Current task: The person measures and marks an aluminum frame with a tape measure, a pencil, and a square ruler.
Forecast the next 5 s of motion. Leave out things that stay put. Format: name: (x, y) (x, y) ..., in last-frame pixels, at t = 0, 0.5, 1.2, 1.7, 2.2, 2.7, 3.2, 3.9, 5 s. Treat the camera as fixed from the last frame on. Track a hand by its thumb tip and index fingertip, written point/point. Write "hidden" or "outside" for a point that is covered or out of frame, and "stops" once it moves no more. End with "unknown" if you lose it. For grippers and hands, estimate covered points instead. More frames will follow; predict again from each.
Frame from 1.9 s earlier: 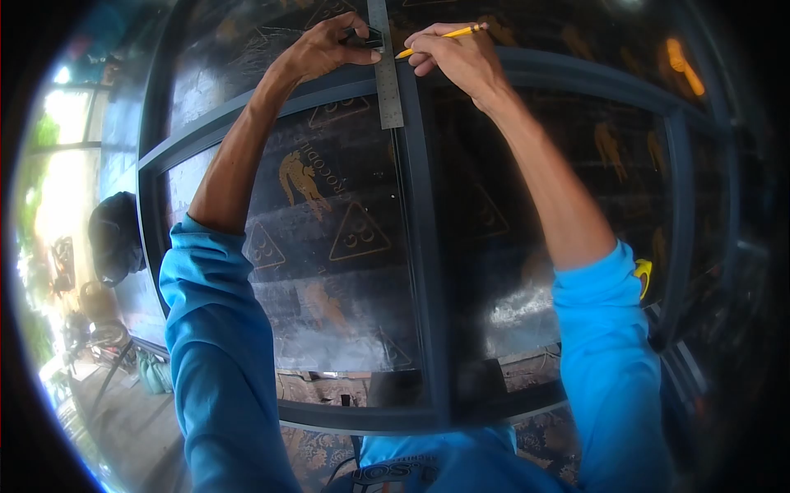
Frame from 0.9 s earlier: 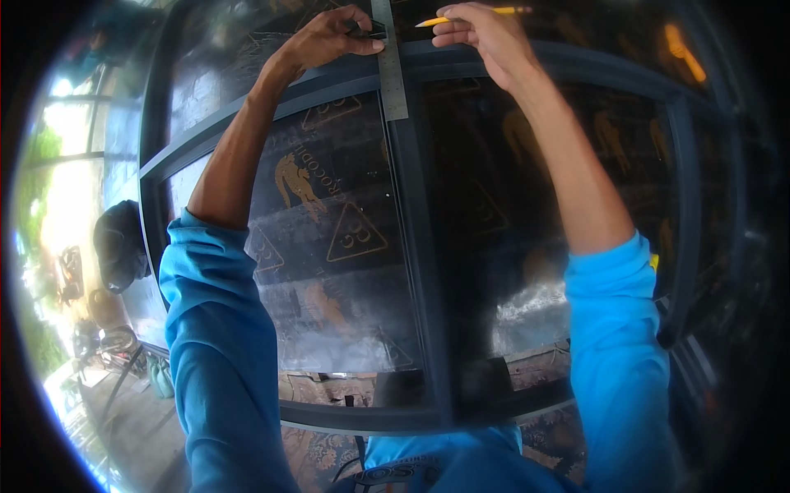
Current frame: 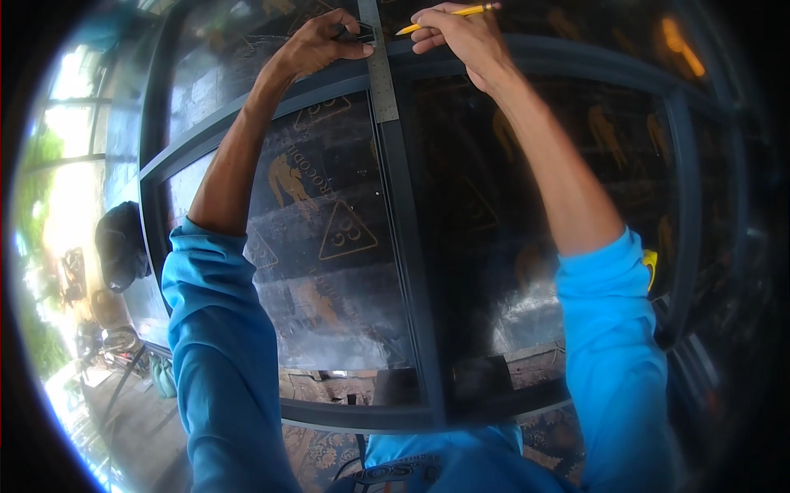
metal combination square ruler: (377, 49) (377, 49) (263, 65) (273, 281) (274, 273) (277, 281) stops
yellow pencil: (448, 17) (420, 40) (532, 88) (537, 203) (539, 199) (510, 69) (406, 14) (403, 15) (407, 21)
left hand: (372, 52)/(357, 35) (369, 53)/(355, 36) (253, 67)/(240, 58) (290, 311)/(272, 299) (272, 309)/(262, 283) (333, 36)/(333, 28) (323, 46)/(332, 34) unknown
right hand: (420, 9)/(413, 19) (398, 42)/(393, 43) (507, 72)/(506, 58) (529, 198)/(527, 176) (531, 196)/(529, 171) (489, 65)/(496, 37) outside/(393, 18) (377, 26)/(374, 31) (378, 34)/(381, 41)

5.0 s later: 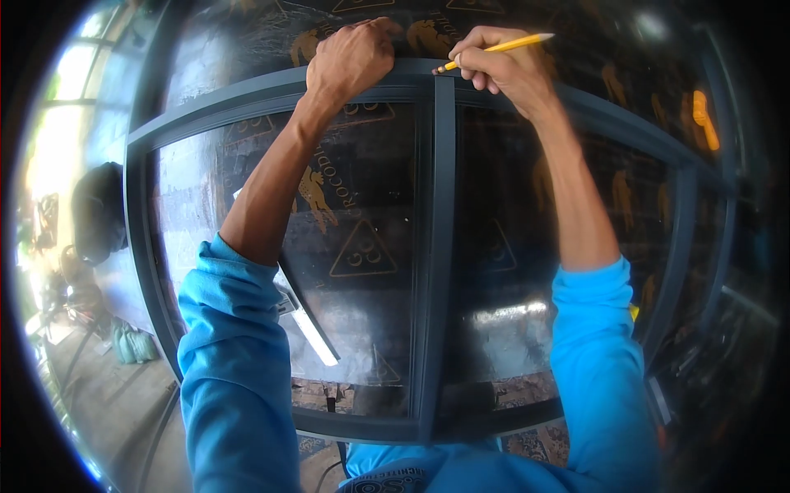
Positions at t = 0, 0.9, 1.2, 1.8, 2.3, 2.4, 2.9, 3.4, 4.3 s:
metal combination square ruler: (291, 301) (291, 301) (281, 292) (260, 175) (392, 74) (396, 70) (416, 62) stops
yellow pencil: (494, 51) (498, 52) (494, 53) (493, 50) (504, 48) (497, 45) (556, 42) (539, 46) (505, 56)
left hand: (378, 40)/(390, 27) (292, 324)/(262, 283) (279, 325)/(265, 286) (255, 203)/(240, 145) (380, 68)/(386, 32) (384, 64)/(392, 27) (400, 55)/(401, 21) (412, 59)/(414, 24) (411, 66)/(413, 25)
right hand: (459, 53)/(456, 60) (461, 53)/(458, 59) (461, 56)/(457, 61) (459, 54)/(457, 60) (465, 49)/(462, 55) (458, 52)/(457, 57) (540, 25)/(527, 20) (619, 77)/(603, 48) (506, 51)/(484, 38)

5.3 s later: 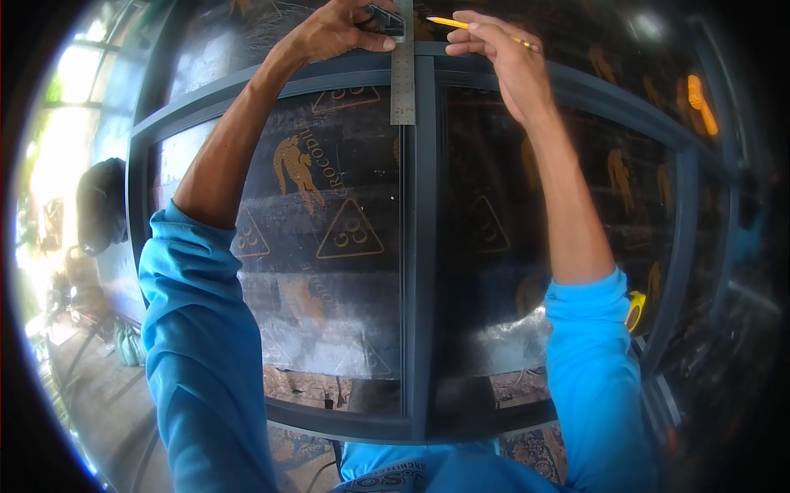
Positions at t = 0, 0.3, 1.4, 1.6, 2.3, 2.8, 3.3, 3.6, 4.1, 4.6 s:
metal combination square ruler: (402, 48) (403, 48) (406, 47) (407, 45) (264, 89) (271, 306) (275, 309) (275, 309) (275, 309) (298, 360)
yellow pencil: (483, 31) (468, 49) (454, 59) (455, 55) (558, 255) (555, 251) (560, 285) (576, 329) (501, 382) (386, 435)
left hand: (394, 44)/(401, 13) (391, 50)/(395, 13) (391, 50)/(395, 12) (391, 50)/(395, 12) (237, 109)/(233, 67) (264, 338)/(208, 310) (304, 438)/(284, 438) (424, 457)/(423, 456) (255, 411)/(237, 394) (293, 388)/(280, 361)
right hand: (478, 26)/(457, 18) (451, 41)/(438, 32) (436, 56)/(427, 42) (434, 52)/(425, 39) (546, 263)/(559, 239) (547, 259)/(563, 235) (560, 306)/(561, 287) (574, 345)/(571, 337) (548, 377)/(548, 370) (372, 455)/(379, 449)

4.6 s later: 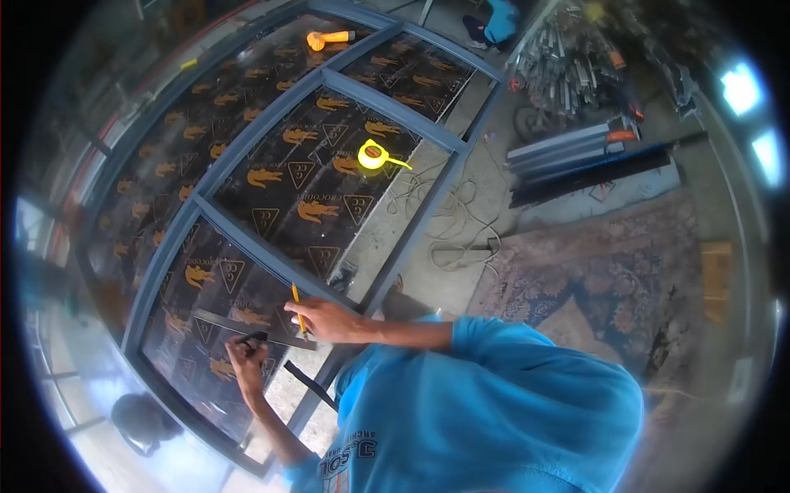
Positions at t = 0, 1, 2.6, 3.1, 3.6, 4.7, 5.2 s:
metal combination square ruler: (253, 334) (365, 216) (307, 183) stops
yellow pencil: (299, 309) (413, 205) (350, 129) stops
left hand: (262, 349)/(244, 339) (392, 210)/(393, 222) unknown
right hand: (300, 322)/(291, 310) (404, 204)/(405, 206) unknown

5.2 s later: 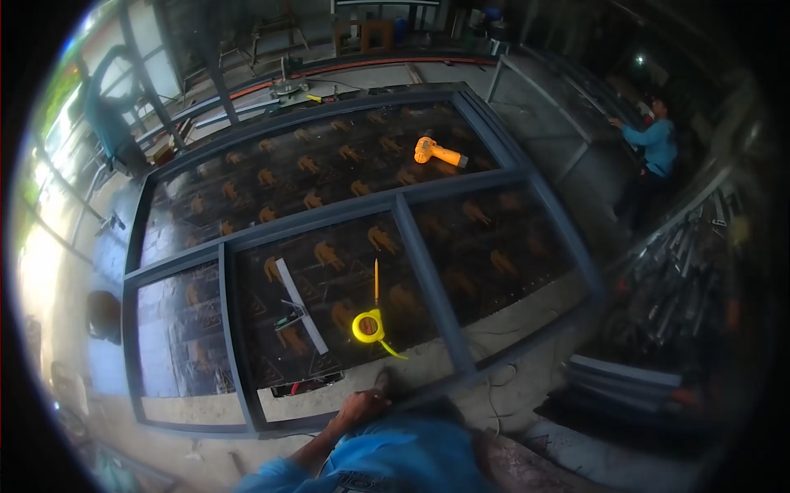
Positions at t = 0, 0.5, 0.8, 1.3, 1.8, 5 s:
left hand: (389, 404)/(383, 395) (409, 386)/(403, 380) (492, 327)/(486, 315) (533, 258)/(524, 251) (533, 256)/(523, 250) unknown
right hand: (463, 434)/(467, 432) (473, 446)/(475, 449) (495, 426)/(498, 423) (569, 436)/(569, 436) (573, 389)/(573, 385) unknown

